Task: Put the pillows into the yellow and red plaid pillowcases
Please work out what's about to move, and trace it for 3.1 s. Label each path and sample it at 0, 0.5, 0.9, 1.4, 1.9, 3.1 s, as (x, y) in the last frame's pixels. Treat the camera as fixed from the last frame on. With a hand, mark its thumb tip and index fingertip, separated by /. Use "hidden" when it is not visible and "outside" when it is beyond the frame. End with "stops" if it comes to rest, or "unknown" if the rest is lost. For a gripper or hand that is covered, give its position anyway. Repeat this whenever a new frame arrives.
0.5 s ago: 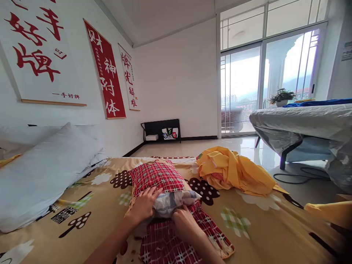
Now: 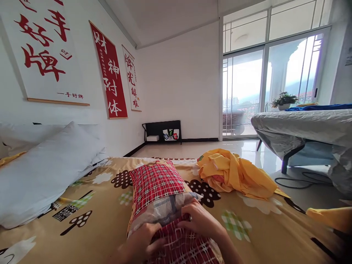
red plaid pillowcase: (162, 192) (163, 194) (163, 203) (161, 211) (161, 212) (202, 210)
white and grey patterned pillow: (165, 208) (160, 210) (163, 220) hidden hidden hidden
left hand: (163, 242)/(166, 236) (128, 239)/(131, 224) (145, 243)/(131, 255) (140, 219)/(127, 223) (129, 214)/(121, 219) (124, 228)/(129, 221)
right hand: (179, 222)/(184, 223) (190, 195)/(190, 199) (184, 215)/(192, 221) (184, 208)/(183, 211) (188, 205)/(185, 205) (211, 161)/(202, 167)

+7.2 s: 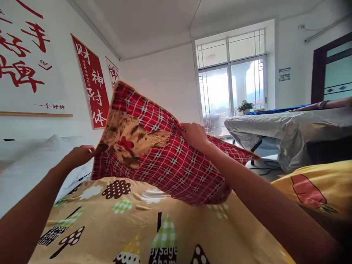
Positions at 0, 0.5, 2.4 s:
red plaid pillowcase: (165, 154) (189, 191) (171, 206)
right hand: (179, 130)/(179, 132) (172, 168)/(171, 169) (226, 147)/(227, 150)

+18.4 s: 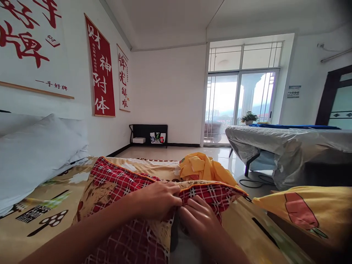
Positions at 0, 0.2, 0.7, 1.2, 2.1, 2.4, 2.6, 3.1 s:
red plaid pillowcase: (140, 231) (141, 235) (146, 230) (146, 228) (148, 230) (145, 233) (145, 231) (150, 232)
white and grey patterned pillow: (184, 248) (186, 251) (184, 253) (182, 251) (172, 247) (177, 246) (176, 245) (175, 250)
left hand: (174, 208)/(177, 210) (173, 200)/(175, 203) (170, 187)/(170, 191) (167, 190)/(169, 193) (162, 171)/(164, 174) (167, 179)/(166, 182) (174, 192)/(162, 197) (169, 177)/(166, 184)
right hand: (183, 213)/(179, 220) (177, 204)/(177, 211) (175, 192)/(175, 194) (174, 192)/(175, 192) (171, 204)/(173, 208) (174, 202)/(174, 205) (173, 200)/(172, 203) (173, 213)/(174, 219)

